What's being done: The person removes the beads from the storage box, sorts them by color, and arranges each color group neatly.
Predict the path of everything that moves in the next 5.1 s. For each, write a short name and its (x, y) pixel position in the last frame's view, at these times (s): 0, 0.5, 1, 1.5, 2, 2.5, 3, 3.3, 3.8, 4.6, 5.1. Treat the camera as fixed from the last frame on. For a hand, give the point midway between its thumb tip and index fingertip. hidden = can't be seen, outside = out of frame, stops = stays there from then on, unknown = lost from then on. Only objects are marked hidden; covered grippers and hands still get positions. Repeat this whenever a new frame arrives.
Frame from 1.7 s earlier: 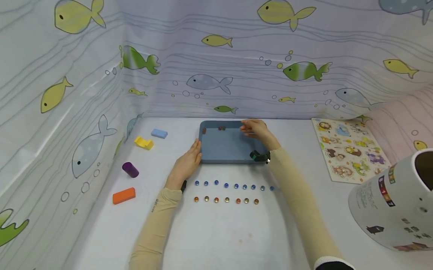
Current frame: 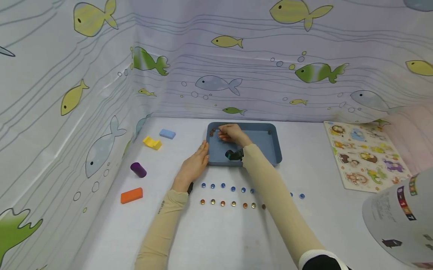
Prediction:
amber glass bead: (219, 129) (227, 122) (238, 124) (252, 140) (274, 163) (278, 193) (273, 205) stops
right hand: (215, 129) (224, 120) (236, 123) (250, 142) (272, 164) (275, 194) (269, 207) (269, 208) (274, 185) (249, 141) (235, 130)

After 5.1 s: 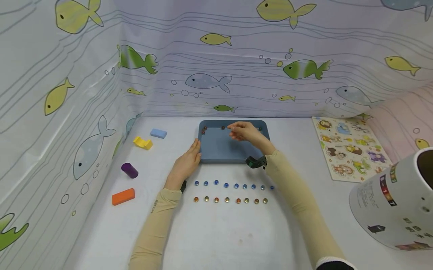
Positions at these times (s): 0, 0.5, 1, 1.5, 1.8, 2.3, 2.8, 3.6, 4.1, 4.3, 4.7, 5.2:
amber glass bead: (223, 127) (223, 127) (223, 127) (223, 128) (223, 130) (226, 126) (229, 122) (245, 135) (261, 156) (267, 172) (274, 195) (274, 201)
right hand: (226, 128) (219, 124) (218, 124) (218, 128) (219, 130) (223, 126) (226, 122) (242, 136) (259, 158) (264, 174) (272, 198) (270, 203)

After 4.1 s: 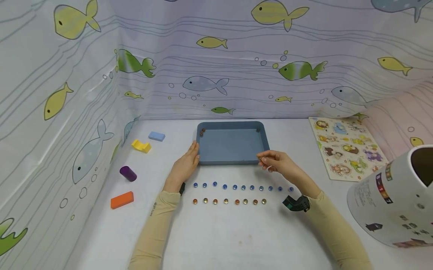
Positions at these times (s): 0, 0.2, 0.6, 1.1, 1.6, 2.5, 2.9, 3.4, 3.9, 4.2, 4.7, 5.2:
amber glass bead: (258, 157) (265, 172) (272, 196) (272, 201) stops
right hand: (257, 159) (262, 174) (270, 198) (268, 203) (270, 201) (249, 149) (227, 131) (211, 128) (202, 133) (200, 135) (195, 140) (198, 139)

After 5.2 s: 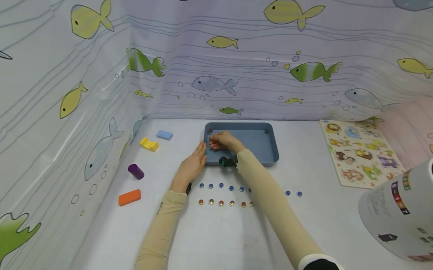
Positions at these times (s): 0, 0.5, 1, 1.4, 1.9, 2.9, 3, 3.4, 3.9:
amber glass bead: (210, 139) (222, 131) (243, 128) (258, 140) (276, 170) (291, 206) stops
right hand: (206, 139) (218, 130) (239, 128) (255, 141) (273, 171) (286, 208) (285, 208) (298, 186) (273, 147)

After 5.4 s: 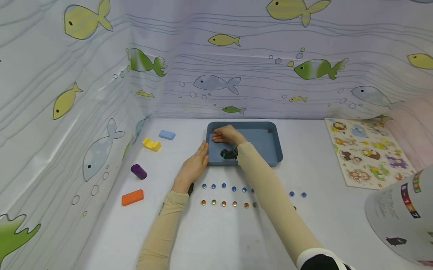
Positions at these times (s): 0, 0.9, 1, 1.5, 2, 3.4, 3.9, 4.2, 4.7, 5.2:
amber glass bead: (213, 130) (210, 133) (211, 132) (225, 122) (251, 139) (307, 208) stops
right hand: (210, 131) (206, 134) (207, 132) (221, 122) (248, 140) (302, 210) (309, 196) (299, 166) (264, 133) (260, 128)

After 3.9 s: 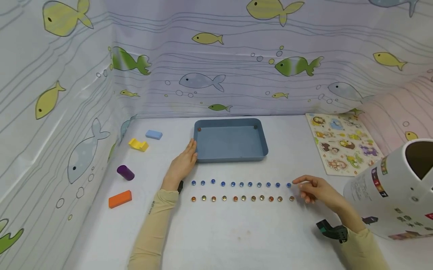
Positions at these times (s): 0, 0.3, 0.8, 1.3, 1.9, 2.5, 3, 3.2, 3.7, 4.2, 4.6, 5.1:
amber glass bead: (255, 127) (255, 127) hidden hidden (235, 135) (199, 135) (199, 135) (199, 136) (200, 137) (215, 128) (244, 125) (281, 156)
right hand: (292, 186) (282, 159) (249, 129) (246, 124) (231, 126) (214, 127) (196, 135) (193, 137) (196, 137) (211, 128) (241, 126) (278, 157)

